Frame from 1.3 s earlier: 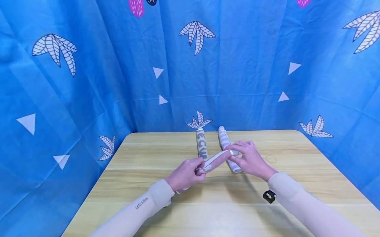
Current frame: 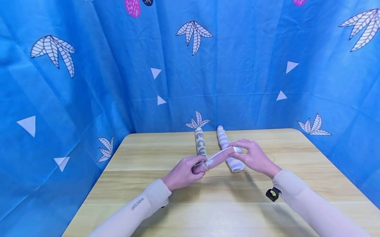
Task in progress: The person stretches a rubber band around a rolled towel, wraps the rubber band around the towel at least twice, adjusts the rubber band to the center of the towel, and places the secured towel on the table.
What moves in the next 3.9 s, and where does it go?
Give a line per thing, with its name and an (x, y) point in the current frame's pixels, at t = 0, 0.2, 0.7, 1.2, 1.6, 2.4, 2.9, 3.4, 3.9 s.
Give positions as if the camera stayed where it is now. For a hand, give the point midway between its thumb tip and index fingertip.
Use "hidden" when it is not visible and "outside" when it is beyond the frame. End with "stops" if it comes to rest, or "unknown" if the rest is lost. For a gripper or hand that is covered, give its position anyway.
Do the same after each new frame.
thin yellow rubber band: (206, 166) (207, 169) (205, 174) (208, 168) hidden hidden hidden hidden hidden
left hand: (204, 169) (205, 173) (200, 179) (207, 173) (206, 170) (209, 171) (204, 176) (207, 176) (206, 174)

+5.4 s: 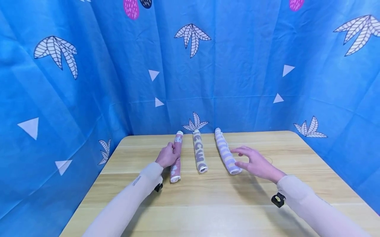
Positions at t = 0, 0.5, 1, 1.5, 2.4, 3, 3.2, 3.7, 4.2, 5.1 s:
rolled pink floral towel: (176, 157) (178, 154) (177, 151) (179, 153) (177, 139) stops
rolled cream towel with gray letters: (199, 151) (199, 151) (199, 151) (199, 151) (200, 151) (198, 149) (197, 148) (193, 148) (197, 150) (190, 160)
left hand: (175, 151) (175, 142) (176, 140) (181, 137) (197, 145) (198, 143) (198, 143) (199, 139) (201, 140) (202, 152)
right hand: (231, 158) (233, 160) (235, 163) (241, 165) (244, 167) (244, 169) (243, 169) (240, 169) (241, 169) (252, 163)

